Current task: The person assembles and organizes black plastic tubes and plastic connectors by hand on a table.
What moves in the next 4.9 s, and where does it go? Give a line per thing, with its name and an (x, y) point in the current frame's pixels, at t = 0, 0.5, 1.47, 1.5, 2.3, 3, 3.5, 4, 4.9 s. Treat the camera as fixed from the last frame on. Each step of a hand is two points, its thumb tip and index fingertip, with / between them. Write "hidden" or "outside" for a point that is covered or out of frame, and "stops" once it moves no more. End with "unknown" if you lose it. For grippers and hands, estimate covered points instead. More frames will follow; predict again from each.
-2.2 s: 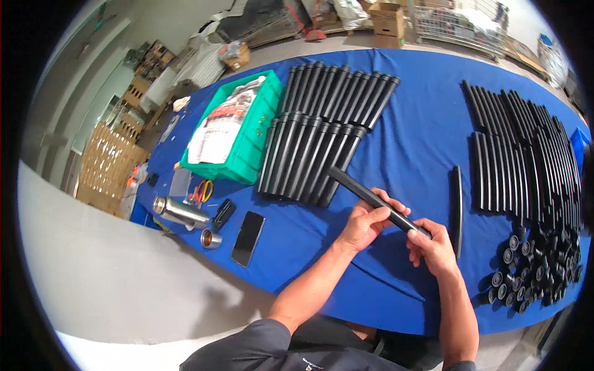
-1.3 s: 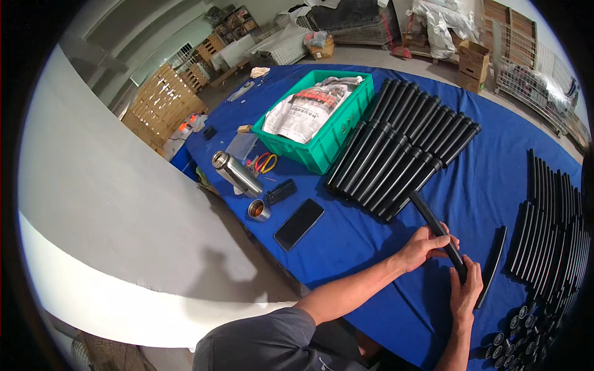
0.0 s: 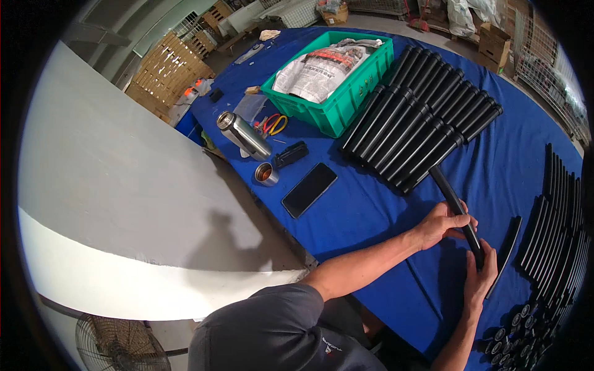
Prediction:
black plastic tube with end cap: (458, 214) (457, 213) (453, 214) (454, 212) (455, 217) (446, 233) (479, 137) (483, 123) (489, 127)
left hand: (468, 217)/(467, 212) (467, 219)/(467, 212) (461, 218)/(463, 208) (459, 217)/(461, 208) (453, 215)/(457, 206) (438, 241)/(455, 229) (481, 143)/(478, 128) (483, 126)/(480, 118) (490, 141)/(484, 127)
right hand: (473, 246)/(484, 236) (473, 251)/(473, 245) (470, 251)/(477, 243) (469, 250)/(477, 243) (462, 252)/(477, 242) (466, 252)/(464, 244) (462, 243)/(463, 227) (460, 247)/(456, 236) (459, 247)/(456, 237)

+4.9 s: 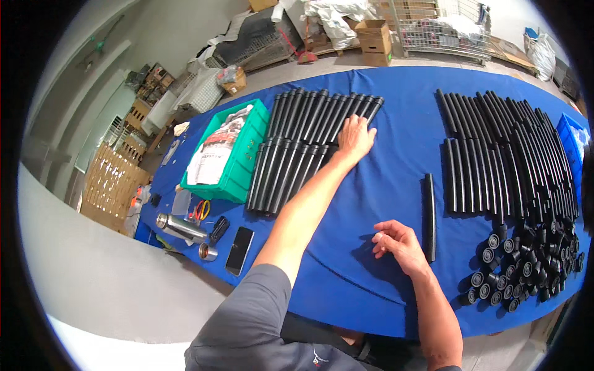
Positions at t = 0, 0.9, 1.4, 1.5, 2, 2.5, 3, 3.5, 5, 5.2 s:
black plastic tube: (430, 217) (430, 217) (430, 217) (430, 217) (430, 217) (423, 214) (354, 224) (364, 230) stops
black round plastic connector cap: hidden hidden hidden hidden (490, 256) (490, 256) (490, 256) (490, 262) (390, 212) (413, 208)
left hand: (374, 131)/(364, 123) (288, 195)/(286, 184) (283, 196)/(284, 186) (286, 197)/(285, 187) (410, 228)/(416, 211) (426, 234)/(425, 222) (352, 242)/(355, 231) (478, 267)/(494, 260) (380, 204)/(387, 199) (372, 209)/(374, 198)
right hand: (378, 235)/(374, 228) (380, 231)/(377, 224) (377, 231)/(375, 225) (377, 231)/(375, 225) (364, 246)/(365, 236) (357, 249)/(357, 238) (381, 216)/(384, 212) (374, 218)/(379, 213) (400, 205)/(383, 208) (404, 209)/(415, 191)

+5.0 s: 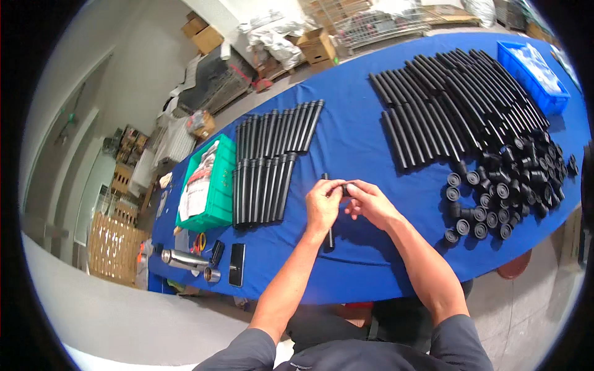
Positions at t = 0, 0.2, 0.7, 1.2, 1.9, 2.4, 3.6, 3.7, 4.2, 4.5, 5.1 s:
black plastic tube: (329, 212) (326, 213) (329, 213) (318, 257) (317, 270) (289, 250) (310, 290) (302, 262) (312, 197) stops
black round plastic connector cap: (345, 189) (365, 180) (370, 181) (373, 179) (373, 179) (373, 179) (373, 179) (373, 179) (379, 178) (359, 193) (365, 191)
left hand: (337, 186)/(342, 180) (333, 194)/(331, 184) (337, 205)/(321, 191) (312, 269)/(319, 259) (314, 270)/(325, 269) (295, 253)/(300, 237) (297, 300)/(315, 288) (294, 273)/(313, 273) (317, 200)/(318, 178) (304, 196)/(315, 179) (336, 193)/(335, 186)
right hand: (352, 181)/(340, 189) (360, 184)/(365, 165) (367, 185)/(364, 162) (336, 251)/(315, 241) (336, 261)/(321, 259) (337, 265)/(328, 263) (344, 277)/(314, 273) (340, 248)/(317, 239) (382, 190)/(372, 175) (360, 195)/(359, 187) (363, 197)/(362, 186)

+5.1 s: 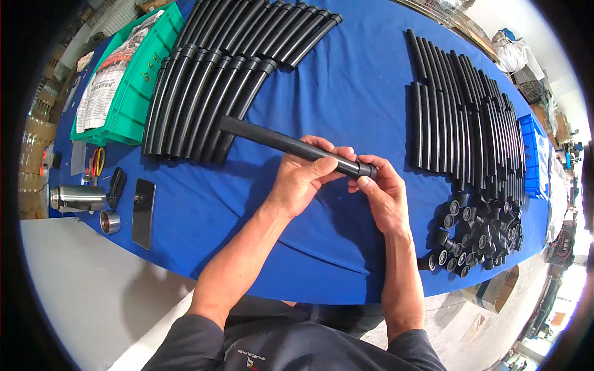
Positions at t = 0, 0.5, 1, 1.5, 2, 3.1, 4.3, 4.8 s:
black plastic tube: (292, 146) (294, 145) (296, 147) (305, 135) (312, 144) (302, 143) (303, 143) (309, 141)
black round plastic connector cap: (367, 171) (365, 170) (364, 168) (366, 178) (367, 182) (349, 177) stops
left hand: (331, 158)/(330, 145) (332, 155)/(331, 145) (330, 149)/(331, 145) (339, 153)/(339, 145) (317, 139)/(317, 130) (307, 139)/(304, 130) (309, 139)/(311, 130) (313, 138)/(314, 130)
right hand: (361, 176)/(360, 157) (356, 177)/(358, 160) (355, 175)/(361, 157) (350, 183)/(357, 166) (348, 181)/(352, 172) (332, 178)/(342, 168) (321, 194)/(331, 189) (337, 177)/(349, 163)

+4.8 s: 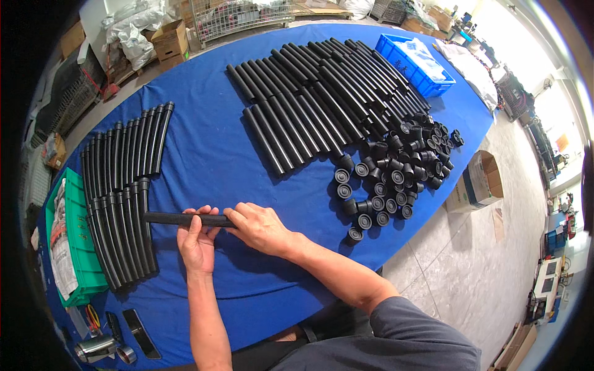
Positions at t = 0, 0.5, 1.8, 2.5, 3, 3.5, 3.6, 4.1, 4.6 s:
black round plastic connector cap: (238, 227) (239, 226) hidden (240, 229) (241, 228) (242, 228) (242, 227) (246, 223) (250, 218)
right hand: (229, 230)/(229, 214) (227, 236)/(237, 227) (229, 234)/(228, 217) (228, 231)/(232, 218) (225, 229)/(233, 217) (230, 236)/(231, 222) (229, 234)/(230, 220) (224, 237)/(232, 232) (236, 220)/(234, 204)

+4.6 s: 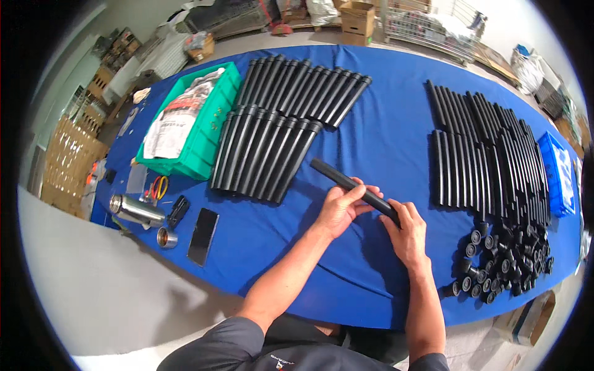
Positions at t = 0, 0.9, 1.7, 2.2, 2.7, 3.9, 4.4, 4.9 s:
black plastic tube: (357, 190) (361, 190) (361, 190) (357, 206) (345, 232) (302, 86) stops
black round plastic connector cap: (397, 219) (403, 220) (403, 217) (403, 223) (392, 236) (318, 62) stops
left hand: (361, 186)/(363, 181) (363, 183)/(365, 181) (360, 183)/(362, 179) (320, 185)/(322, 173) (328, 238)/(339, 222) (302, 87)/(297, 79) (302, 90)/(299, 77) (416, 173)/(443, 166)
right hand: (385, 212)/(393, 199) (384, 223)/(387, 217) (390, 211)/(399, 200) (389, 227)/(389, 218) (376, 243)/(375, 233) (383, 220)/(388, 209) (377, 218)/(380, 208) (370, 216)/(376, 216)

